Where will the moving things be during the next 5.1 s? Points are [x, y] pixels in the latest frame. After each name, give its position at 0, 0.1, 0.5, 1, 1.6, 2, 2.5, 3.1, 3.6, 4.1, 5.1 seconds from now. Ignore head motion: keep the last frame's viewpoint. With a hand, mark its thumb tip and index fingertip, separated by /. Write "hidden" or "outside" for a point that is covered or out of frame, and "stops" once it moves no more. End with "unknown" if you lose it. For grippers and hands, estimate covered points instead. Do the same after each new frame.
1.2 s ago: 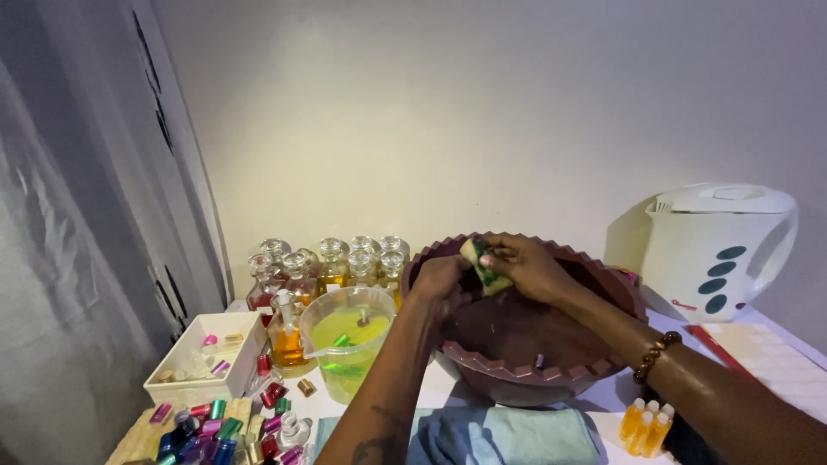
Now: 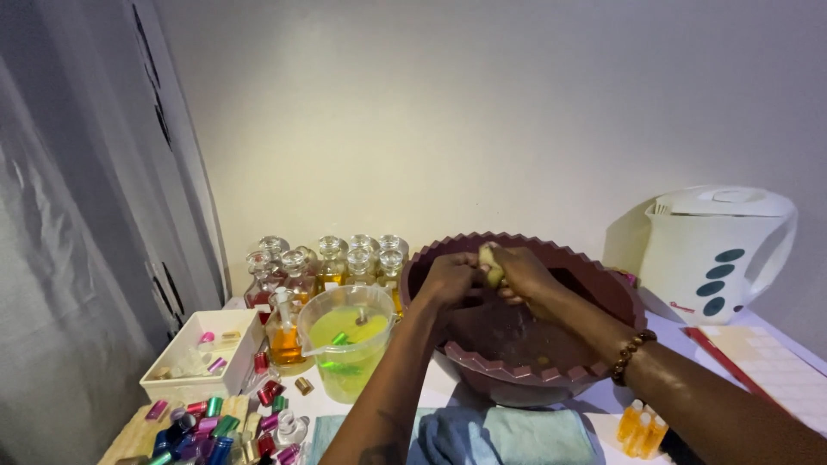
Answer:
yellow and green sponge: [491, 265] [486, 265] [507, 270] [523, 345] [517, 267] [514, 274] [513, 286] [515, 260] [511, 259] [520, 259] [532, 255]
small purple metallic bottle cap: hidden hidden [489, 261] [481, 267] [476, 260] [479, 251] [474, 249] [485, 255] [484, 254] [489, 258] [497, 262]
left hand: [486, 274]/[489, 265] [470, 268]/[480, 263] [485, 264]/[489, 263] [481, 277]/[479, 268] [480, 256]/[484, 261] [489, 261]/[486, 253] [489, 260]/[479, 248] [495, 257]/[498, 253] [481, 241]/[489, 261] [488, 242]/[497, 268] [513, 257]/[507, 257]
right hand: [487, 244]/[478, 262] [475, 259]/[470, 263] [498, 248]/[498, 259] [539, 376]/[534, 365] [495, 271]/[503, 245] [502, 270]/[491, 250] [488, 268]/[487, 255] [503, 254]/[502, 248] [491, 272]/[490, 253] [493, 256]/[490, 253] [510, 273]/[507, 250]

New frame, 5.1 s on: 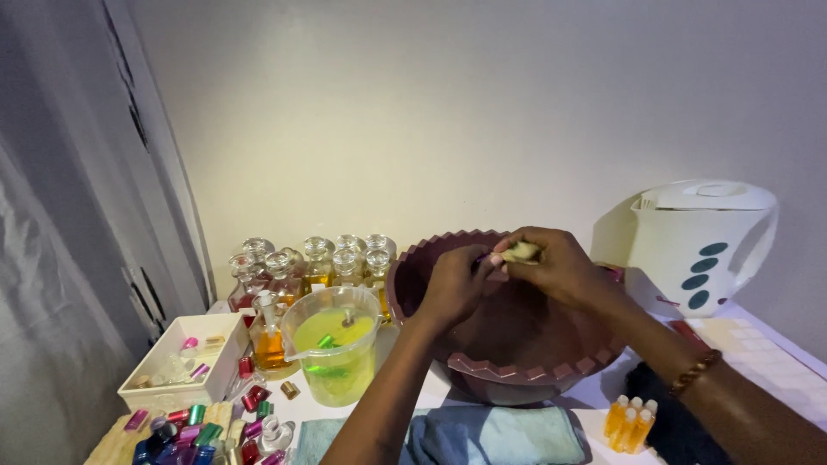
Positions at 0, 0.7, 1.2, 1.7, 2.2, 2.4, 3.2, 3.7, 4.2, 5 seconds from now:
yellow and green sponge: [519, 253] [506, 262] [502, 260] [471, 263] [500, 276] [502, 269] [483, 252] [508, 267] [506, 259] [496, 268]
small purple metallic bottle cap: [485, 261] [481, 266] [472, 254] [461, 262] [478, 259] hidden hidden hidden hidden hidden
left hand: [500, 255]/[495, 256] [472, 245]/[483, 287] [459, 238]/[471, 274] [468, 256]/[474, 269] [459, 228]/[477, 259] [464, 226]/[480, 256] [467, 247]/[484, 275] [474, 226]/[477, 257] [476, 248]/[473, 264] [476, 248]/[469, 272]
right hand: [498, 272]/[495, 249] [491, 271]/[485, 259] [481, 261]/[486, 238] [480, 265]/[462, 252] [476, 245]/[477, 248] [476, 242]/[486, 243] [492, 254]/[479, 246] [495, 256]/[500, 246] [493, 260]/[496, 253] [500, 265]/[482, 248]

